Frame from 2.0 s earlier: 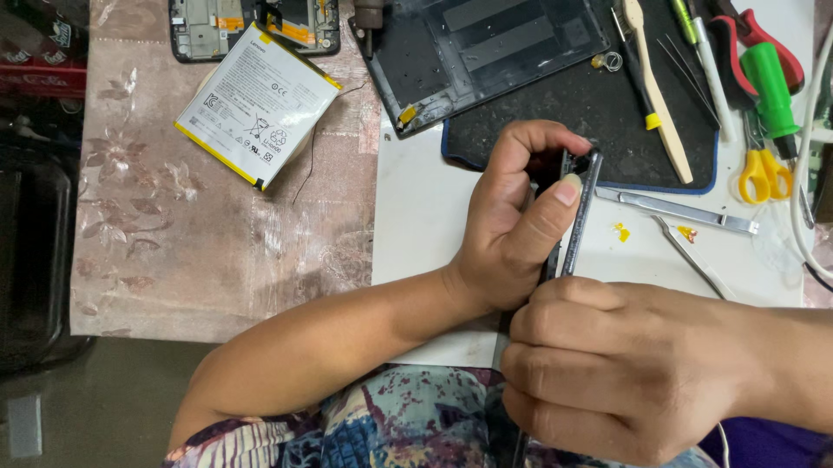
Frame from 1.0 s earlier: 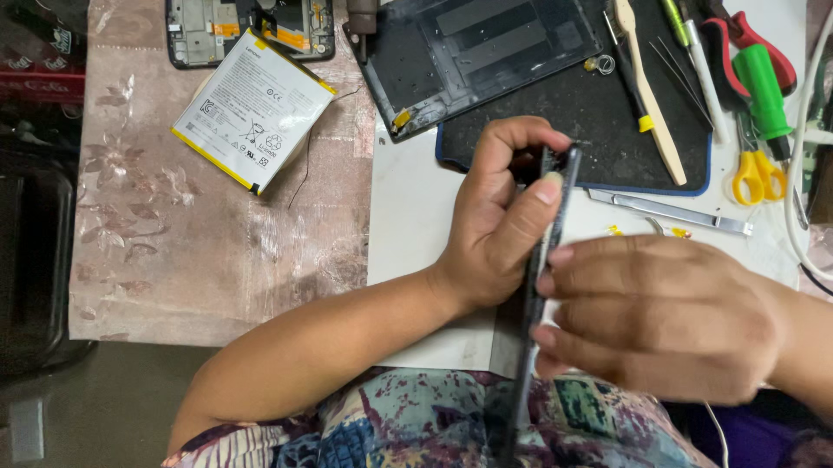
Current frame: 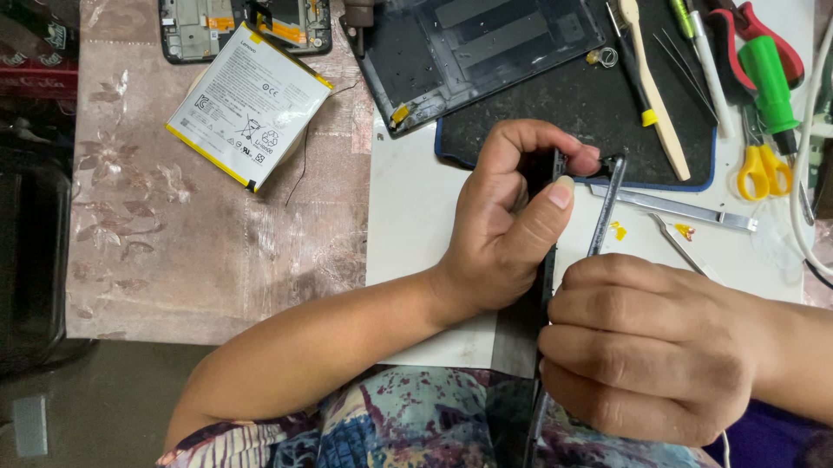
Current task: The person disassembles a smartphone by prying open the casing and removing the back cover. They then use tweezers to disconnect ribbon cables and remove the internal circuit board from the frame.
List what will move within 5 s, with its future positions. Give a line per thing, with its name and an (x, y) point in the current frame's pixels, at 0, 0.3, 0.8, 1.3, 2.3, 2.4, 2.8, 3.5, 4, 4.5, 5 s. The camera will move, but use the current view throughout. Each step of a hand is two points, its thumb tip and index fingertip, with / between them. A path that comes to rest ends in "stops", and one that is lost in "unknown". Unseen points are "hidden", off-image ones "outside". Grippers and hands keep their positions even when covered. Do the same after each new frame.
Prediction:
opened black tablet with plastic frame: (547, 286) (540, 286) (536, 286) (532, 284) (543, 278) (543, 278) (553, 276) (536, 278) (533, 281) (611, 226) (619, 237)
left hand: (565, 189)/(565, 157) (558, 189)/(557, 159) (554, 166)/(557, 140) (553, 170)/(555, 142) (566, 173)/(566, 144) (566, 173)/(566, 144) (581, 197)/(573, 132) (523, 171)/(508, 104) (516, 173)/(502, 100) (531, 157)/(494, 130) (581, 256)/(535, 188)
right hand: (567, 396)/(555, 364) (542, 383)/(549, 362) (570, 410)/(530, 396) (560, 441)/(541, 417) (563, 447)/(540, 418) (561, 452)/(531, 420) (552, 430)/(538, 416) (620, 290)/(628, 240) (613, 462)/(586, 295) (663, 300)/(720, 237) (664, 306)/(701, 278)

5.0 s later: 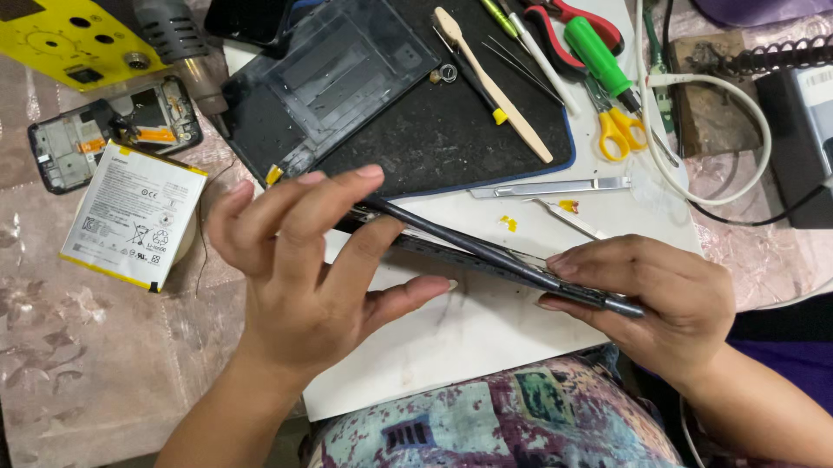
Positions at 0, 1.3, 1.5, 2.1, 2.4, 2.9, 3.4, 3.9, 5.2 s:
opened black tablet with plastic frame: (482, 256) (414, 261) (408, 261) (408, 254) (407, 253) (407, 248) (402, 242) (401, 238) (382, 231)
flat metal pry tool: (552, 187) (543, 168) (598, 186) (626, 238) (607, 242) (571, 240) (545, 234) (546, 225) (508, 195)
left hand: (446, 286)/(385, 237) (370, 283)/(295, 286) (372, 283)/(297, 281) (370, 281)/(303, 276) (371, 277)/(300, 277) (370, 272)/(300, 275) (372, 275)/(299, 273) (372, 273)/(298, 271) (361, 270)/(293, 284)
right hand: (550, 303)/(568, 271) (581, 190)/(550, 163) (632, 192)/(599, 165) (646, 249)/(580, 224) (632, 258)/(560, 242) (613, 269)/(545, 235) (596, 222)/(525, 225) (582, 217)/(522, 207) (531, 185)/(487, 176)

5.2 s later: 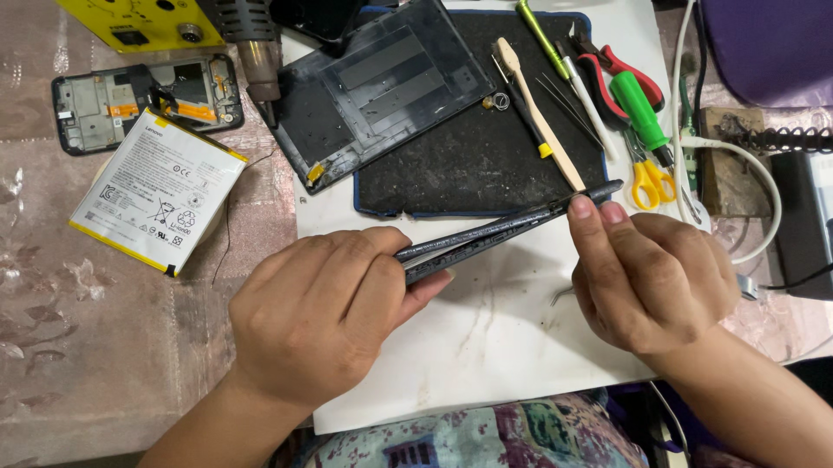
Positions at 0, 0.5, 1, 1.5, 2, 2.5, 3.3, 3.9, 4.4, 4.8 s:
opened black tablet with plastic frame: (475, 238) (473, 234) (485, 252) (495, 254) (493, 250) (486, 236) (468, 238) (472, 253) (480, 265) (485, 270)
flat metal pry tool: (612, 218) (619, 217) (678, 238) (714, 263) (671, 247) (627, 208) (790, 216) (712, 224) (743, 254) (772, 259)
left hand: (444, 274)/(378, 281) (446, 269)/(383, 275) (441, 274)/(386, 276) (443, 271)/(396, 279) (443, 278)/(397, 275) (452, 277)/(395, 285) (430, 272)/(361, 276) (438, 280)/(370, 284) (439, 281)/(378, 275) (440, 284)/(379, 279)
right hand: (608, 212)/(575, 198) (600, 195)/(572, 190) (687, 227)/(662, 198) (691, 259)/(649, 245) (680, 269)/(620, 240) (660, 224)/(601, 183) (794, 207)/(795, 149) (712, 252)/(700, 179) (752, 256)/(738, 220) (728, 257)/(680, 240)

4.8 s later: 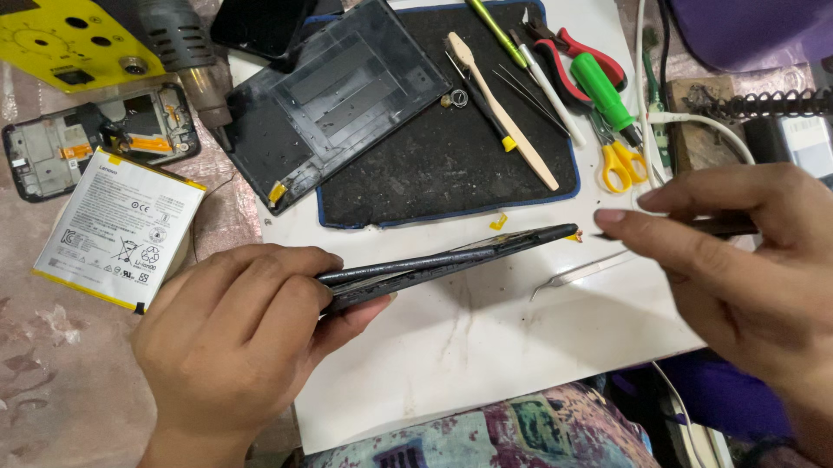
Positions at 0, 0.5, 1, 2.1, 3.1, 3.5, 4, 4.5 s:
opened black tablet with plastic frame: (423, 266) (421, 263) (416, 266) (405, 254) (414, 310) (399, 307) (391, 301) (382, 297)
flat metal pry tool: (709, 226) (611, 232) (595, 229) (736, 230) (644, 241) (621, 244) (594, 285) (572, 318)
left hand: (379, 285)/(314, 285) (376, 286)/(311, 287) (376, 286)/(314, 290) (374, 291)/(308, 294) (396, 368)/(346, 350) (448, 398)/(404, 361) (431, 369)/(406, 367) (429, 357)/(403, 353)
right hand: (671, 229)/(617, 217) (616, 233)/(579, 232) (612, 225)/(564, 219) (571, 204)/(552, 200) (546, 291)/(544, 268) (521, 303)/(523, 303) (537, 343)/(531, 280) (526, 340)/(529, 339)

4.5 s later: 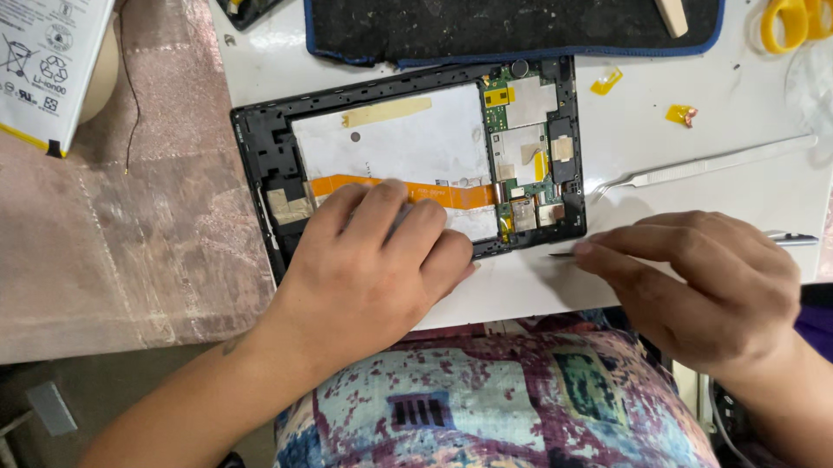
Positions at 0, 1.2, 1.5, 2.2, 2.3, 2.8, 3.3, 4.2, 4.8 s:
opened black tablet with plastic frame: (410, 169) (410, 171) (411, 173) (413, 172) (413, 172) (413, 175) (424, 169) (436, 171) (411, 171)
flat metal pry tool: (677, 247) (737, 127) (736, 157) (748, 211) (756, 211) (636, 266) (657, 256) (730, 250) outside
small SIM card tray: (523, 216) (523, 216) (524, 231) (528, 252) (529, 252) (539, 234) (554, 204) (638, 191) outside
left hand: (461, 259)/(428, 250) (457, 238)/(421, 243) (451, 241)/(421, 244) (472, 252)/(430, 240) (475, 250)/(429, 239) (479, 233)/(433, 236) (494, 218)/(457, 213) (506, 219)/(470, 213) (503, 231)/(488, 206)
right hand: (594, 257)/(601, 259) (591, 238)/(543, 239) (590, 266)/(550, 258) (553, 267)/(568, 269) (559, 273)/(567, 271) (572, 263)/(596, 231) (556, 226)/(580, 200) (639, 223)/(660, 191) (198, 8)/outside

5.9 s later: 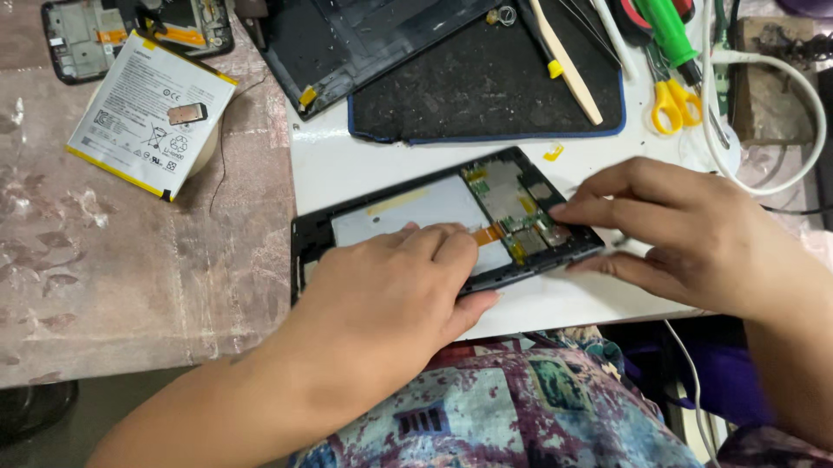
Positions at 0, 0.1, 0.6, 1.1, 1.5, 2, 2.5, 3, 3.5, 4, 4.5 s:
opened black tablet with plastic frame: (445, 227) (452, 234) (442, 227) (442, 222) (442, 222) (450, 218) (425, 206) (434, 217) (428, 206) (423, 203) (423, 196)
flat metal pry tool: (611, 240) (631, 257) (671, 244) (654, 251) (662, 242) (629, 223) (594, 209) (696, 160) (676, 165) (728, 182) (736, 141)
left hand: (487, 307)/(451, 265) (484, 303)/(452, 268) (485, 272)/(467, 249) (486, 267)/(464, 250) (487, 259)/(463, 247) (488, 253)/(457, 235) (477, 249)/(432, 235) (458, 233)/(403, 233) (460, 213)/(416, 209) (458, 208)/(419, 207) (460, 202)/(419, 202)
right hand: (591, 272)/(563, 211) (606, 251)/(573, 214) (618, 282)/(612, 186) (667, 261)/(617, 244) (662, 258)/(607, 233) (631, 217)/(596, 200) (600, 223)/(569, 208) (659, 176)/(668, 96) (708, 180)/(678, 117) (746, 172)/(704, 126) (727, 192)/(737, 79)

